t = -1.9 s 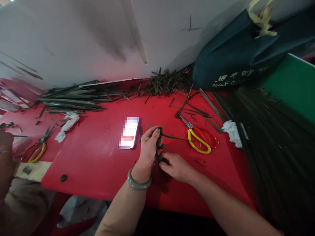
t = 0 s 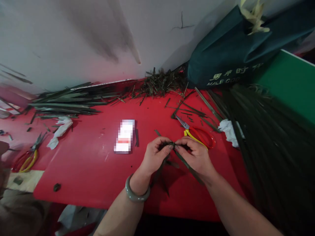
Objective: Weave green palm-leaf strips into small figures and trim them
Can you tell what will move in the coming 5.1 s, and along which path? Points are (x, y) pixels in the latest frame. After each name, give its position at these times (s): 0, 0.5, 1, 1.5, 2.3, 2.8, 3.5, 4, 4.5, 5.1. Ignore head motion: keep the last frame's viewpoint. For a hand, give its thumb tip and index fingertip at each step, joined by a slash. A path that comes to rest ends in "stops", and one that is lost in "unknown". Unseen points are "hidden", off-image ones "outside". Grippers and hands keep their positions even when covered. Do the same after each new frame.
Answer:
woven green palm-leaf figure: (172, 146) (170, 145) (152, 145) (153, 146) (154, 146) (159, 137) (157, 141) (165, 140) (172, 143) (173, 143)
left hand: (171, 146)/(171, 144) (169, 142)/(168, 140) (150, 131)/(149, 131) (152, 132)/(151, 132) (152, 131)/(153, 130) (151, 132)/(156, 130) (154, 134)/(157, 133) (167, 140)/(170, 142) (172, 145)/(178, 142) (172, 145)/(178, 142)
right hand: (177, 146)/(174, 146) (177, 143)/(175, 140) (155, 166)/(152, 167) (158, 161)/(155, 162) (160, 164)/(156, 165) (164, 157)/(160, 156) (163, 158)/(160, 161) (185, 148)/(180, 144) (179, 143)/(177, 139) (178, 142)/(177, 140)

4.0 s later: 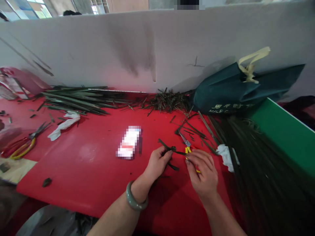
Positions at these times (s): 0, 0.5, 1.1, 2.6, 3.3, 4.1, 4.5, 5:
woven green palm-leaf figure: (171, 151) (176, 156) (176, 157) (178, 159) (177, 157) (178, 160) (156, 147) (159, 149)
left hand: (172, 152)/(174, 155) (176, 157)/(182, 156) (177, 158)/(181, 156) (179, 160)/(179, 157) (178, 157)/(181, 156) (179, 159)/(179, 162) (156, 139)/(156, 140) (159, 141)/(159, 142)
right hand: (189, 162)/(185, 158) (183, 157)/(180, 153) (182, 156)/(180, 154) (181, 158)/(180, 157) (181, 160)/(176, 152) (182, 160)/(178, 154) (173, 158)/(172, 162) (160, 170)/(157, 168)

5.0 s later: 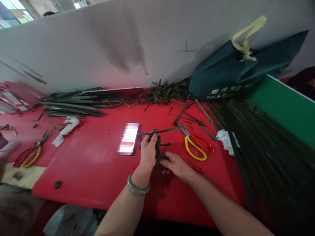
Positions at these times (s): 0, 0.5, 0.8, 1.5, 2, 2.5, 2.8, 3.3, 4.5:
woven green palm-leaf figure: (157, 142) (161, 144) (161, 147) (161, 148) (161, 148) (165, 141) (168, 139) (168, 139) (166, 166)
left hand: (156, 134)/(157, 136) (161, 137)/(162, 140) stops
right hand: (160, 161)/(158, 160) (163, 159)/(160, 160) (165, 161)/(160, 162) (164, 163)/(160, 164) (164, 164)/(161, 166) (169, 156)/(166, 158) (170, 151)/(166, 151) (170, 148)/(167, 149) (172, 175)/(167, 173)

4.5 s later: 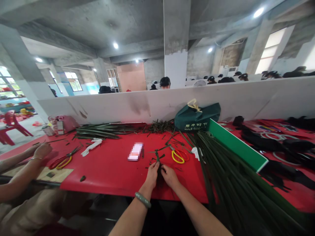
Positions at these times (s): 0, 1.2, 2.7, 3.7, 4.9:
woven green palm-leaf figure: (158, 161) (157, 164) (157, 167) (161, 166) (160, 168)
left hand: (160, 163)/(161, 164) (155, 156)/(155, 156) (157, 160)/(157, 161) (164, 167)/(164, 164) (161, 165)/(160, 163)
right hand: (162, 170)/(159, 170) (162, 174)/(159, 175) (159, 179)/(157, 179) (166, 164)/(165, 164) (164, 170)/(162, 167)

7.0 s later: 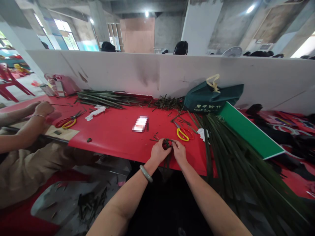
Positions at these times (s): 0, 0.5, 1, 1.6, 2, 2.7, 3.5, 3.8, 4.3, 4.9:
woven green palm-leaf figure: (167, 145) (164, 142) (165, 141) (167, 140) (167, 139) (169, 140) (167, 142) (168, 142) (161, 138) (164, 138)
left hand: (171, 148)/(166, 139) (166, 144)/(163, 136) (163, 138)/(160, 132) (168, 142)/(168, 143) (167, 142)/(168, 143) (169, 142)/(170, 143) (166, 139)/(166, 142) (167, 140)/(167, 142) (164, 139)/(166, 140) (166, 139)/(163, 136)
right hand: (173, 142)/(170, 140) (170, 143)/(169, 140) (167, 146)/(167, 148) (169, 145)/(168, 146) (168, 145)/(167, 145) (172, 143)/(171, 142) (171, 144)/(170, 146) (172, 144)/(170, 146) (172, 143)/(169, 144) (169, 147)/(168, 140)

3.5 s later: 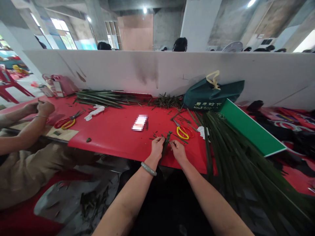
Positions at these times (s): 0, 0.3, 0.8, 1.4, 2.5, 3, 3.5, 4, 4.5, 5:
woven green palm-leaf figure: (167, 141) (168, 141) (160, 137) (163, 137) stops
right hand: (170, 143)/(169, 145) (171, 142)/(170, 145) (171, 142)/(168, 143) (169, 146)/(167, 138) (166, 147)/(165, 145) (167, 148)/(165, 147) (168, 147)/(165, 144) stops

